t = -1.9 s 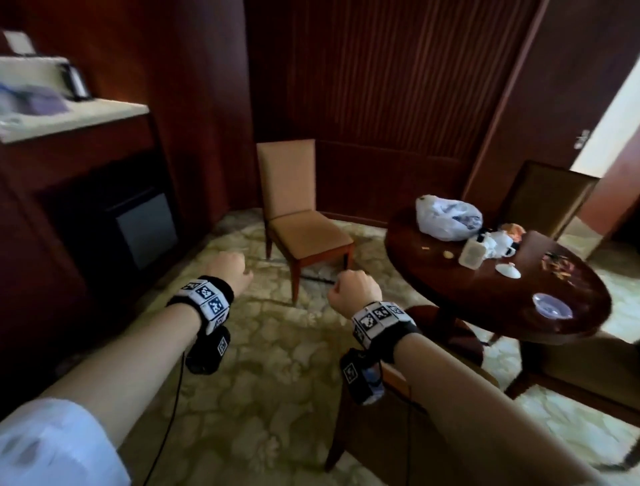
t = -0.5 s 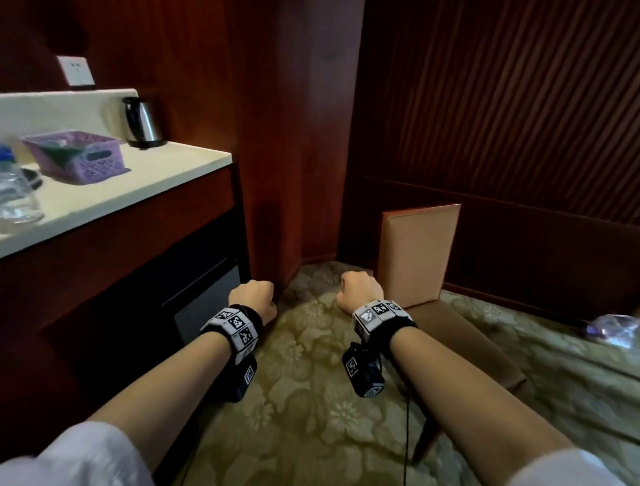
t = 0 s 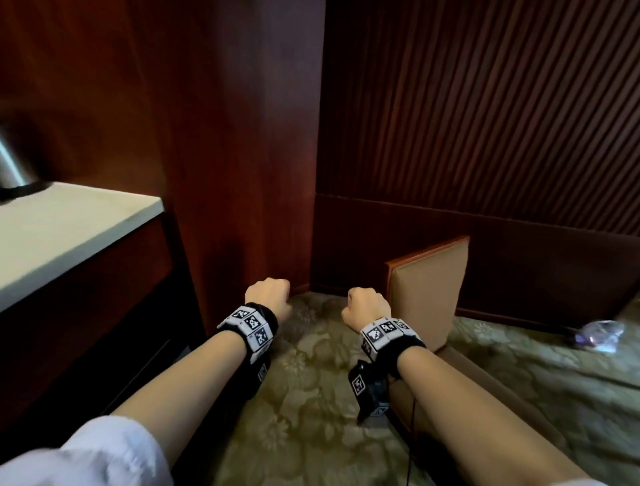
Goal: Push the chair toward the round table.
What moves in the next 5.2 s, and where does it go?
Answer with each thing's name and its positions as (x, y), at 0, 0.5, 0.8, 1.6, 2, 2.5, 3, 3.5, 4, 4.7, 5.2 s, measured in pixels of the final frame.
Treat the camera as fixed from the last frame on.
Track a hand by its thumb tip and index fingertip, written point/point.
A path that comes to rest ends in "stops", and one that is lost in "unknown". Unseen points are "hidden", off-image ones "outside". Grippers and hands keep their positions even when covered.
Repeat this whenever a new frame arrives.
wooden chair with tan upholstery: (435, 336) (435, 336) (435, 336) (452, 359) (448, 361) (444, 357) (443, 361) (443, 358) (442, 357) (445, 361) (470, 395)
left hand: (287, 301)/(285, 298) (338, 239)/(336, 239) (382, 222)/(379, 220) (430, 262)/(449, 268) (429, 262)/(448, 267) (436, 254)/(456, 261) (438, 255)/(458, 262) (438, 253)/(455, 258) (434, 253)/(454, 256) (438, 256)/(458, 260) (456, 281)/(481, 285)
right hand: (352, 308)/(351, 308) (369, 249)/(370, 251) (398, 234)/(400, 236) (410, 263)/(427, 269) (411, 265)/(420, 270) (414, 264)/(418, 269) (413, 265)/(416, 272) (413, 265)/(414, 271) (412, 264)/(412, 269) (414, 268)/(415, 274) (443, 305)/(448, 312)

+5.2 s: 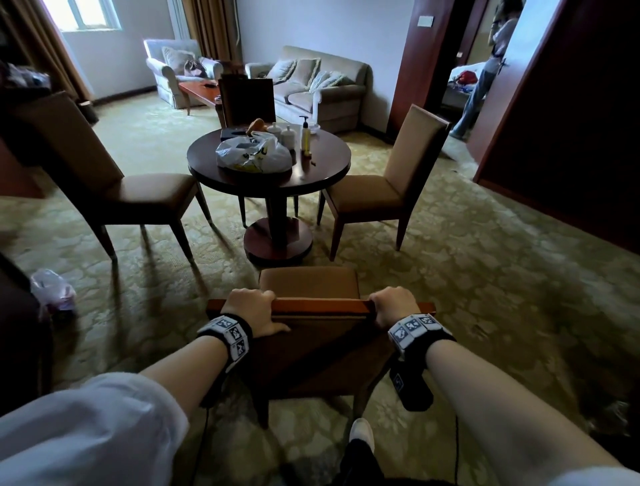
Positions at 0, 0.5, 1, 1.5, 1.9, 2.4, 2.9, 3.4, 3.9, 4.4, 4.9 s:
wooden chair with tan upholstery: (315, 331) (336, 315) (358, 315) (357, 316) (355, 310) (353, 292) (362, 265) (379, 261) (391, 260) (386, 260) (380, 260)
left hand: (293, 327)/(269, 302) (315, 311)/(287, 292) (321, 317)/(294, 296) (324, 318)/(294, 298) (326, 312)/(290, 294) (327, 290)/(290, 284) (346, 253)/(309, 259) (369, 251)/(335, 262) (334, 258)/(330, 254) (330, 259)/(327, 257) (339, 260)/(330, 253)
right hand: (376, 311)/(372, 308) (380, 298)/(382, 287) (394, 307)/(400, 292) (401, 303)/(399, 297) (393, 304)/(397, 293) (391, 288)/(392, 276) (396, 255)/(398, 243) (413, 248)/(412, 238) (420, 243)/(416, 239) stops

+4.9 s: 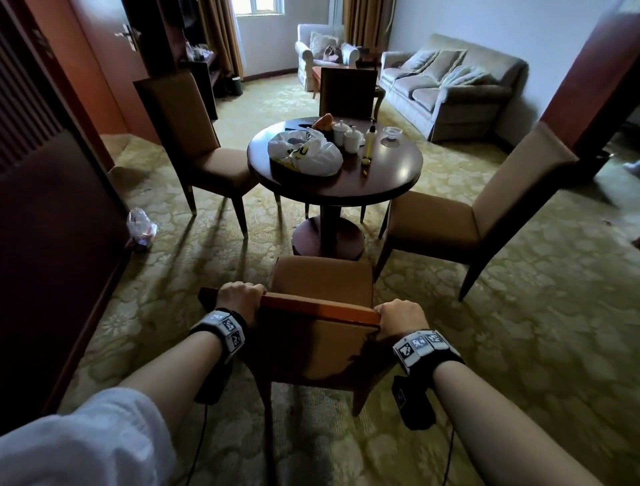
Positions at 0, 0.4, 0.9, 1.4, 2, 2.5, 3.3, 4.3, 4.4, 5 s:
wooden chair with tan upholstery: (315, 326) (315, 325) (311, 322) (310, 316) (314, 307) (316, 307) (316, 309) (268, 268) stops
left hand: (263, 306)/(262, 292) (262, 301)/(262, 292) (254, 290)/(249, 285) (253, 282)/(247, 279) (264, 262)/(257, 263) (265, 268)/(259, 271) (262, 282)/(266, 270) (21, 152)/(8, 155) (16, 146)/(6, 150) (44, 90)/(39, 91)
right hand: (377, 326)/(378, 322) (374, 326)/(373, 315) (356, 319)/(361, 308) (356, 307)/(360, 298) (360, 289)/(368, 280) (363, 296)/(371, 288) (365, 287)/(366, 287) (101, 145)/(100, 145) (93, 139)/(96, 140) (94, 90)/(100, 94)

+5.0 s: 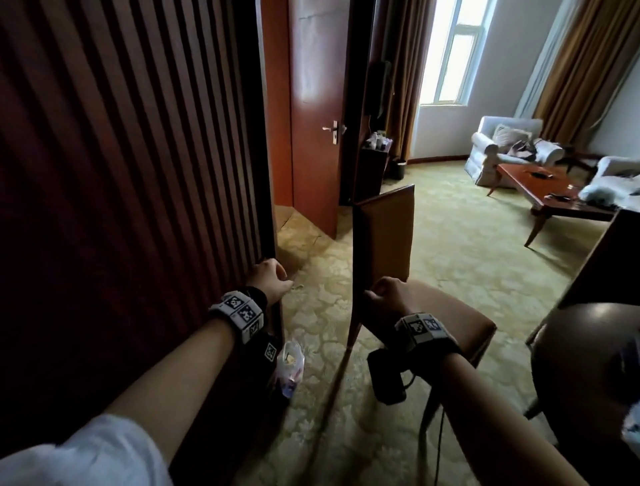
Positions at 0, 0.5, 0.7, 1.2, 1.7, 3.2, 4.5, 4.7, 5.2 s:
wooden chair with tan upholstery: (405, 291) (405, 291) (405, 291) (388, 279) (398, 293) (416, 302) (406, 308) stops
left hand: (291, 282)/(283, 278) (331, 197)/(331, 196) (344, 188)/(351, 186) (364, 189)/(383, 181) (379, 196)/(404, 191) (389, 201)/(406, 204) (397, 203)/(410, 205) (395, 203)/(408, 204) (392, 203)/(404, 203)
right hand: (365, 293)/(370, 297) (367, 212)/(371, 215) (369, 200)/(375, 205) (377, 189)/(390, 196) (383, 196)/(404, 201) (380, 204)/(390, 214) (372, 211)/(371, 217) stops

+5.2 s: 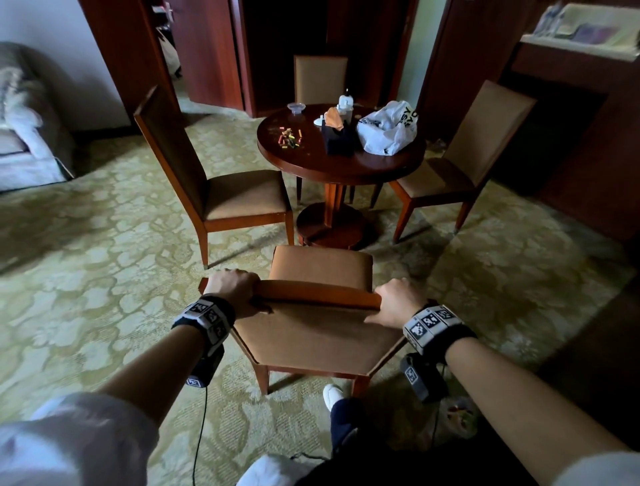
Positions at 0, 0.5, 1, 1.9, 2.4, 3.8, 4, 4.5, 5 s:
wooden chair with tan upholstery: (316, 316) (337, 303) (349, 277) (379, 275) (383, 282) (402, 265) (410, 255) (422, 249) (422, 246)
left hand: (274, 310)/(254, 292) (301, 291)/(288, 271) (322, 269)/(308, 254) (342, 274)/(323, 253) (353, 282)/(334, 259) (390, 255)/(371, 243) (404, 245)/(386, 233) (413, 243)/(391, 228) (415, 239)/(390, 226)
right hand: (362, 317)/(380, 305) (390, 311)/(404, 299) (406, 278)/(421, 271) (420, 279)/(427, 266) (423, 281)/(429, 268) (457, 256)/(467, 249) (467, 244)/(479, 236) (465, 243)/(473, 231) (462, 241)/(471, 232)

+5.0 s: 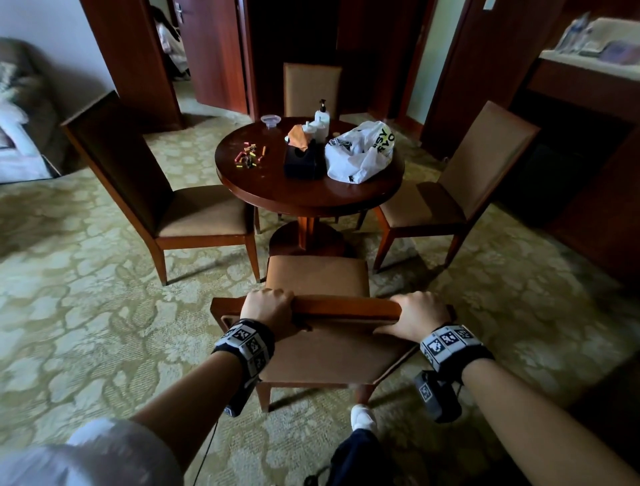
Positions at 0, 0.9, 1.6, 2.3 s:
wooden chair with tan upholstery: (320, 329) (339, 299) (342, 299) (332, 302)
left hand: (309, 321)/(285, 298) (342, 288)/(319, 269) (342, 291)/(318, 270) (319, 294)/(314, 271)
right hand: (371, 329)/(392, 312) (404, 291)/(421, 278) (399, 292)/(409, 268) (406, 274)/(406, 269)

